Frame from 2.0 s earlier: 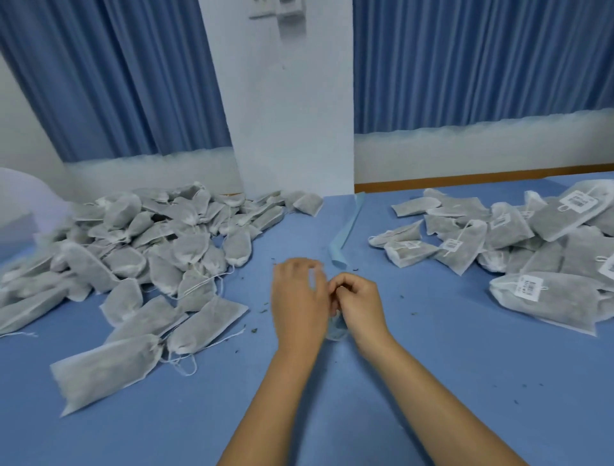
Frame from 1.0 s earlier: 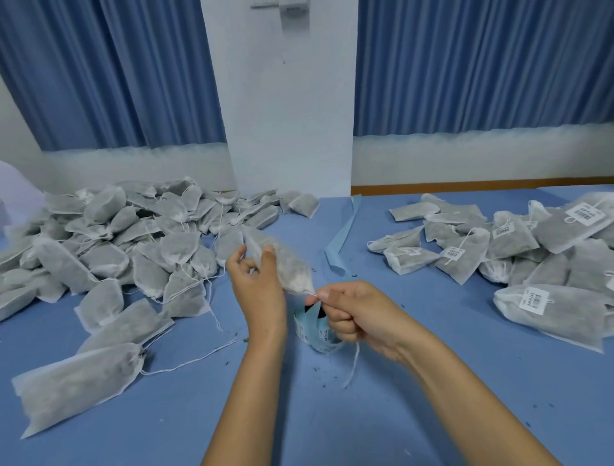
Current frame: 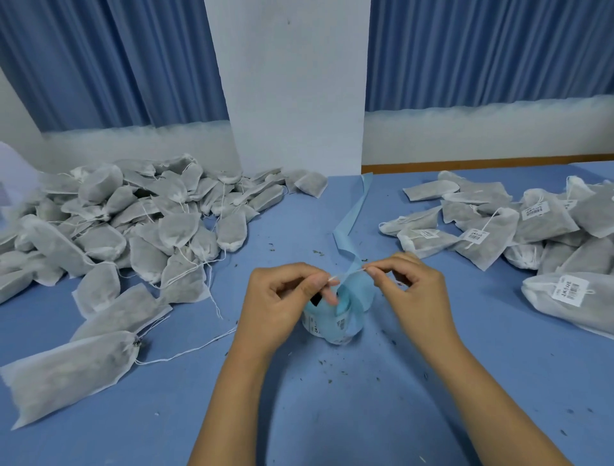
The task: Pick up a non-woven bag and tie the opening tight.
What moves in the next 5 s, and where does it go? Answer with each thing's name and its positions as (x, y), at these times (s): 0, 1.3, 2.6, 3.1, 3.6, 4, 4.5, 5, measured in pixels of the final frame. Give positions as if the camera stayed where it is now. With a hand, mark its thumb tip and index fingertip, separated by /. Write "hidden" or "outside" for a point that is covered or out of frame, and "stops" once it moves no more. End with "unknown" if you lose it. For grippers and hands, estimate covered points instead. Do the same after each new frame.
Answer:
white non-woven drawstring bag: hidden (323, 314) (315, 327) (323, 335) (321, 336) (319, 336) (296, 345) (280, 312)
left hand: (324, 273)/(338, 285) (334, 276)/(339, 287) (340, 276)/(342, 275) (347, 287)/(350, 292) (349, 290)/(353, 297) (353, 282)/(354, 289) (339, 298)/(347, 308) (284, 263)/(297, 252)
right hand: (367, 271)/(362, 276) (349, 283)/(350, 288) (348, 292)/(348, 296) (352, 281)/(351, 282) (356, 285)/(358, 283) (347, 285)/(350, 282) (378, 269)/(375, 273) (358, 276)/(356, 283)

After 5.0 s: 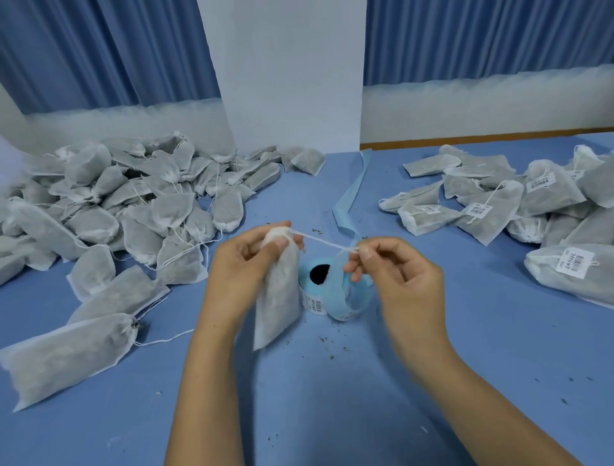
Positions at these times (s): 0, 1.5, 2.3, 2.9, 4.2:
white non-woven drawstring bag: (278, 288) (312, 224) (329, 224) (325, 223) (329, 215)
blue roll of barcode labels: (327, 288) (326, 290) (333, 309) (332, 307) (340, 307)
white barcode sticker: hidden (347, 276) (335, 256) (337, 253) (343, 247)
left hand: (281, 240)/(295, 228) (297, 247)/(317, 247) (348, 259)/(340, 243) (325, 254)/(328, 248) (345, 250)/(333, 232)
right hand: (359, 250)/(357, 257) (347, 274)/(348, 277) (353, 258)/(350, 261) (352, 263)/(350, 267) (362, 245)/(347, 265)

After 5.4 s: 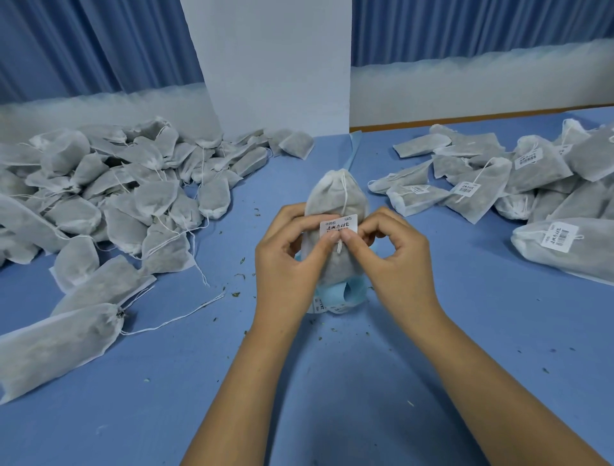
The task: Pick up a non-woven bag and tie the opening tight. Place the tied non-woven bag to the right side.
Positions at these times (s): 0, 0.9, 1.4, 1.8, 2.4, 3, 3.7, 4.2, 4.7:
white non-woven drawstring bag: (337, 221) (344, 248) (423, 265) (469, 152) stops
white non-woven drawstring bag: (56, 348) (56, 348) (56, 348) (56, 348) (56, 348) (15, 368) (245, 324) (277, 294) (275, 297)
white barcode sticker: (339, 228) (345, 237) (426, 246) (469, 145) stops
left hand: (339, 232)/(340, 219) (344, 211)/(335, 218) (456, 238)/(433, 258) (476, 160)/(466, 182) (312, 245)/(338, 246) (100, 330)/(106, 311) (258, 235)/(274, 242) (300, 207)/(303, 215) (282, 231)/(299, 236)
right hand: (342, 230)/(355, 246) (355, 233)/(357, 232) (470, 251)/(472, 279) (511, 166)/(505, 172) (314, 270)/(290, 266) (176, 348)/(164, 324) (271, 227)/(262, 240) (339, 202)/(334, 205) (361, 202)/(355, 203)

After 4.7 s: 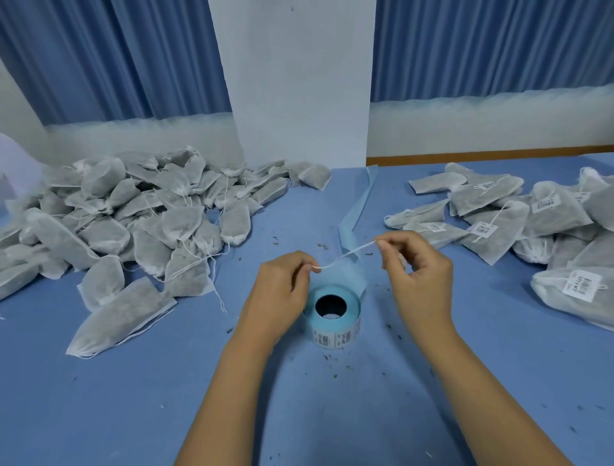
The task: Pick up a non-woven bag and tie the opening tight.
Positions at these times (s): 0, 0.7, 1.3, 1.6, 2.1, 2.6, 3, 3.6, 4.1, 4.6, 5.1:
white non-woven drawstring bag: (304, 342) (300, 341) (303, 337) (306, 338) (301, 341) (291, 345) (285, 310) (256, 271) (259, 261) (292, 250) (313, 274)
blue roll of barcode labels: (332, 316) (332, 316) (332, 316) (332, 316) (332, 316) (332, 316) (332, 316) (332, 316) (326, 315) (345, 307) (342, 314)
white barcode sticker: hidden hidden hidden hidden hidden hidden hidden hidden (309, 320) (338, 275) (339, 288)
left hand: (303, 264)/(319, 271) (331, 286)/(335, 282) (328, 267)/(333, 269) (329, 267)/(335, 275) (328, 269)/(339, 279) (318, 290)/(314, 286) (277, 249)/(273, 253) (274, 248)/(244, 228) (277, 259)/(287, 256) (304, 264)/(316, 263) (332, 292)/(332, 286)
right hand: (381, 243)/(376, 243) (349, 268)/(346, 277) (330, 282)/(329, 289) (335, 273)/(340, 273) (363, 264)/(361, 270) (388, 251)/(382, 255) (295, 311)/(295, 313) (321, 316)/(326, 297) (316, 329)/(322, 310) (333, 290)/(348, 282) (325, 300)/(337, 292)

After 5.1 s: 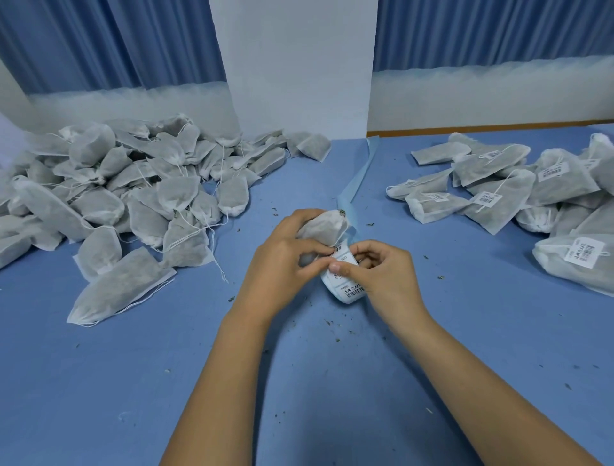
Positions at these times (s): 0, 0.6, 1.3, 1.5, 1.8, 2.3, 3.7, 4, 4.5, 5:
white non-woven drawstring bag: (321, 232) (321, 232) (319, 229) (321, 230) (321, 229) (276, 213) (316, 224) (333, 232) (341, 239) (330, 249)
white barcode sticker: (342, 255) (339, 255) (332, 251) (336, 251) (336, 250) (300, 231) (338, 244) (335, 248) (343, 248) (329, 250)
left hand: (335, 259)/(335, 253) (334, 258)/(329, 253) (335, 255)/(330, 253) (338, 256)/(332, 256) (331, 252)/(332, 254) (285, 229)/(292, 233) (334, 241)/(340, 214) (342, 253)/(356, 218) (339, 239)/(356, 221) (331, 228)/(339, 218)
right hand: (328, 266)/(340, 258) (330, 264)/(333, 256) (335, 255)/(329, 256) (340, 253)/(331, 257) (334, 255)/(331, 256) (326, 284)/(329, 265) (346, 235)/(351, 247) (342, 239)/(347, 250) (341, 239)/(356, 247) (334, 247)/(340, 246)

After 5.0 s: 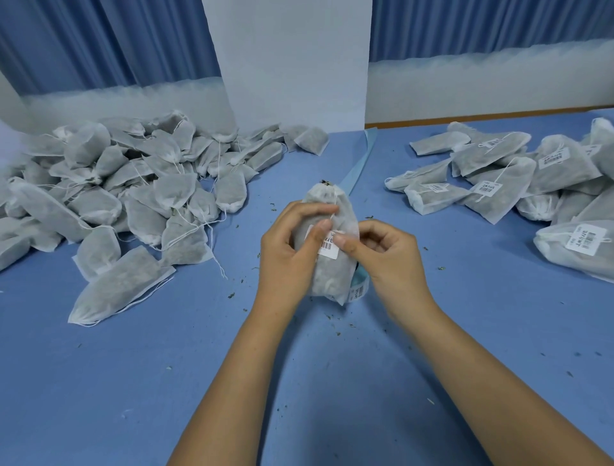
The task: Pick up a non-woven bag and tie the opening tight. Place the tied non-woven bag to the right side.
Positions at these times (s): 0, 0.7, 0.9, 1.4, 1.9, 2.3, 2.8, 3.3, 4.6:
white non-woven drawstring bag: (329, 243) (350, 220) (379, 211) (452, 138) stops
white non-woven drawstring bag: (185, 240) (185, 240) (185, 240) (185, 240) (185, 240) (185, 240) (213, 236) (271, 270) (286, 284)
white barcode sticker: (328, 244) (349, 216) (377, 209) (414, 172) (452, 135) stops
left hand: (329, 221)/(337, 210) (367, 204)/(331, 165) (402, 193)/(371, 176) (473, 173)/(477, 174) (427, 203)/(447, 205) (229, 215)/(228, 208) (229, 243)/(196, 234) (264, 223)/(266, 246) (314, 226)/(325, 212)
right hand: (332, 241)/(338, 239) (370, 219)/(369, 230) (399, 243)/(399, 234) (533, 158)/(522, 160) (419, 224)/(410, 208) (278, 247)/(263, 239) (242, 269)/(242, 255) (261, 275)/(266, 241) (322, 248)/(319, 253)

